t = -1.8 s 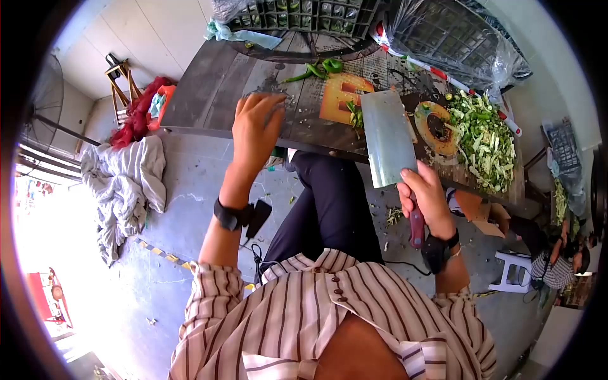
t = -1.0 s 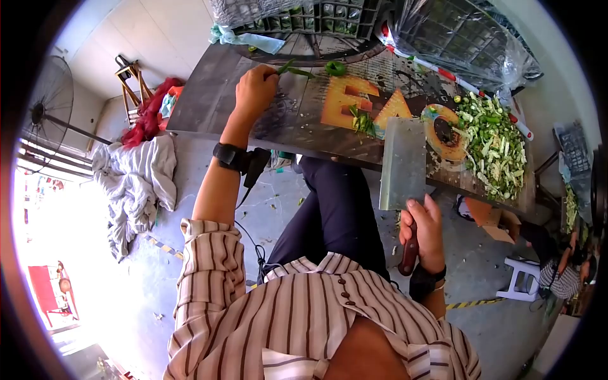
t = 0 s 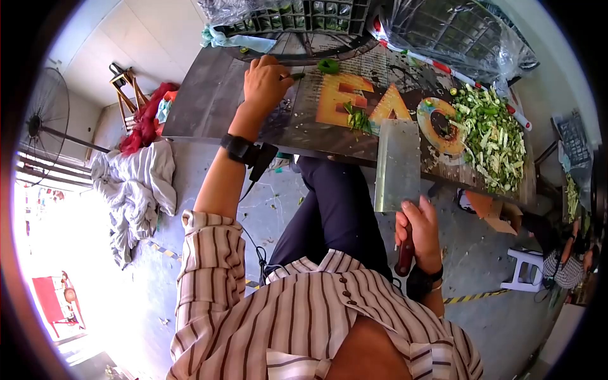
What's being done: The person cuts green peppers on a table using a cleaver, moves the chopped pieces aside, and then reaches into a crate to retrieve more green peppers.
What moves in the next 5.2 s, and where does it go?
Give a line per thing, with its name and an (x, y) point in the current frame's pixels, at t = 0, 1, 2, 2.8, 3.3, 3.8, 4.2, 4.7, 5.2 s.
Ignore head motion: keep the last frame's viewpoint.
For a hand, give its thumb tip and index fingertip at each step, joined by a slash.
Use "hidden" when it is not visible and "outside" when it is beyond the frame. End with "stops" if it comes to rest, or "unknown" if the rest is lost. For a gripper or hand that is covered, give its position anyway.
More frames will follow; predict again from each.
cleaver with red-brown handle: (399, 180) (383, 176) (358, 165) (344, 138) (396, 137) (422, 161) (405, 161) (350, 164) (342, 162)
short green pepper: (295, 77) (305, 120) (320, 130) (318, 132) (311, 118) (296, 121) (304, 117) (307, 123) (307, 121)
long curved green pepper: (262, 70) (277, 69) stops
left hand: (289, 77)/(285, 72) (301, 129)/(309, 120) (316, 133)/(318, 128) (315, 131)/(316, 130) (309, 119)/(314, 107) (400, 108)/(410, 87) (298, 118)/(298, 110) (297, 126)/(300, 121) (297, 124)/(300, 118)
right hand: (406, 201)/(405, 207) (391, 198)/(389, 203) (366, 197)/(374, 203) (362, 157)/(371, 166) (407, 158)/(408, 169) (431, 184)/(428, 193) (414, 183)/(409, 184) (364, 182)/(363, 189) (355, 181)/(353, 188)

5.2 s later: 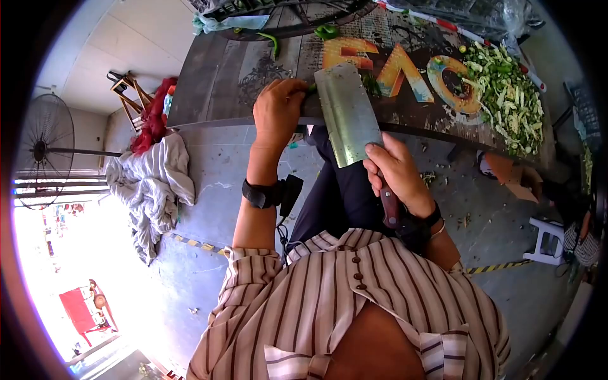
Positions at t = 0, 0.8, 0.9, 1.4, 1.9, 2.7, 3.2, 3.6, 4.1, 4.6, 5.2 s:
cleaver with red-brown handle: (352, 127) (352, 129) (352, 129) (349, 132) (346, 133) (340, 134) (337, 135) (335, 136) stops
short green pepper: (311, 88) (310, 88) (310, 89) (308, 88) (301, 92) (301, 92) (298, 93) stops
left hand: (301, 94)/(304, 88) (299, 93)/(302, 85) (299, 93)/(302, 86) (297, 93)/(301, 86) (290, 97)/(292, 93) (289, 97)/(290, 92) (280, 100)/(281, 96) stops
right hand: (368, 146)/(368, 154) (370, 145)/(372, 155) (370, 145)/(373, 155) (365, 149)/(365, 154) (365, 147)/(369, 158) (359, 149)/(360, 157) (356, 150)/(360, 159) (355, 151)/(360, 160) (354, 151)/(354, 158) (351, 151)/(351, 157) (349, 149)/(349, 155)

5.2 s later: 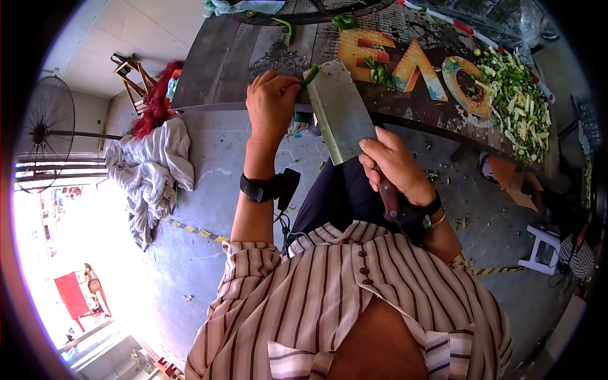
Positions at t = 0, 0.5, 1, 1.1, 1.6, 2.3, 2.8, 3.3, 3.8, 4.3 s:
cleaver with red-brown handle: (345, 124) (350, 125) (398, 117) (399, 119) (399, 105) (328, 67) (338, 67) (326, 68) (321, 71) (317, 55)
short green pepper: (310, 77) (309, 77) (317, 74) (317, 73) (334, 87) (334, 89) (336, 92) stops
left hand: (294, 85)/(295, 82) (293, 86)/(294, 83) (310, 78)/(311, 67) (313, 79)/(314, 70) (326, 92)/(328, 80) (328, 93)/(328, 87) (328, 95)/(328, 87) (326, 98)/(325, 91) stops
right hand: (362, 141)/(361, 147) (367, 142)/(372, 150) (410, 139)/(409, 145) (412, 140)/(410, 146) (413, 128)/(414, 137) (365, 83)/(378, 80) (371, 83)/(387, 83) (360, 82)/(375, 81) (354, 87)/(370, 87) (340, 67)/(357, 70)

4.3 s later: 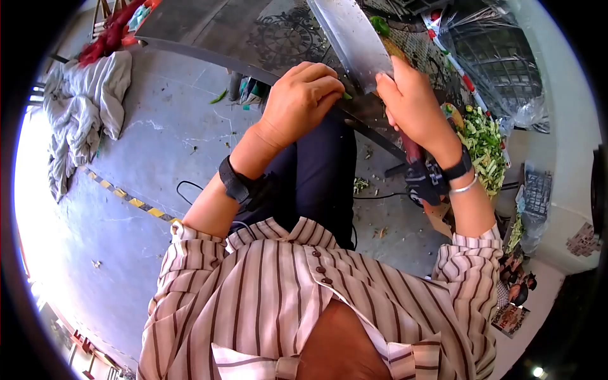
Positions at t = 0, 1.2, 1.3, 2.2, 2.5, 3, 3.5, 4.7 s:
cleaver with red-brown handle: (357, 48) (336, 49) (344, 46) (333, 41) (368, 38) (350, 59) (338, 36) (460, 166)
left hand: (337, 93)/(340, 88) (327, 85)/(328, 80) stops
right hand: (376, 76)/(387, 86) (358, 76)/(371, 83) (365, 75)/(375, 84) (352, 66)/(363, 78) (385, 68)/(388, 77) (368, 88)/(377, 101) (353, 65)/(357, 73) (454, 189)/(448, 195)

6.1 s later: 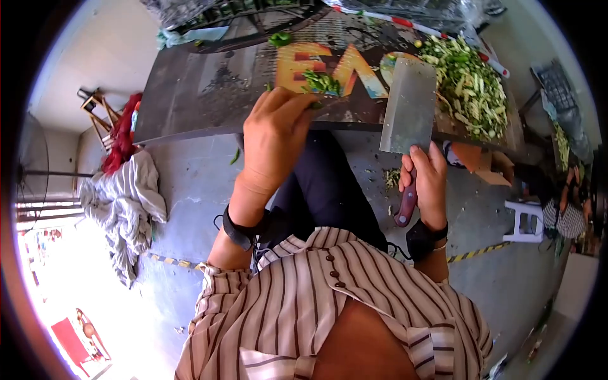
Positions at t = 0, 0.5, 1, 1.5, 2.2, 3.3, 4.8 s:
cleaver with red-brown handle: (409, 118) (436, 120) (394, 88) (373, 72) (404, 85) (302, 124) (297, 122)
long curved green pepper: (315, 105) (380, 104) (374, 104) (371, 105) (255, 84) (260, 101) hidden
left hand: (304, 111)/(312, 95) (376, 109)/(380, 96) (365, 110)/(364, 103) (363, 111)/(363, 105) (250, 89)/(254, 83) (252, 102)/(251, 95) unknown
right hand: (414, 147)/(414, 155) (439, 147)/(436, 152) (407, 117)/(414, 121) (389, 97)/(397, 101) (417, 110)/(418, 115) (320, 144)/(319, 147) (314, 142)/(317, 147)

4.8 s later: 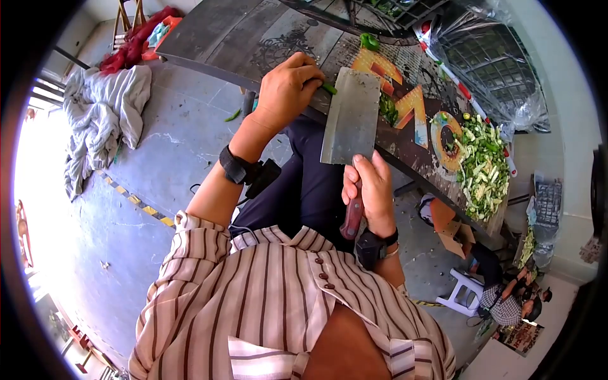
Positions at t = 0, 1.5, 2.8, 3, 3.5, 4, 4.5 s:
cleaver with red-brown handle: (351, 128) (339, 116) (332, 112) (332, 112) (325, 110) (321, 111) (313, 112)
right hand: (357, 155)/(357, 161) (347, 143)/(347, 149) (341, 138)/(340, 141) (340, 137)/(339, 141) (334, 136)/(333, 138) (332, 137)/(329, 138) (325, 136)/(322, 137)

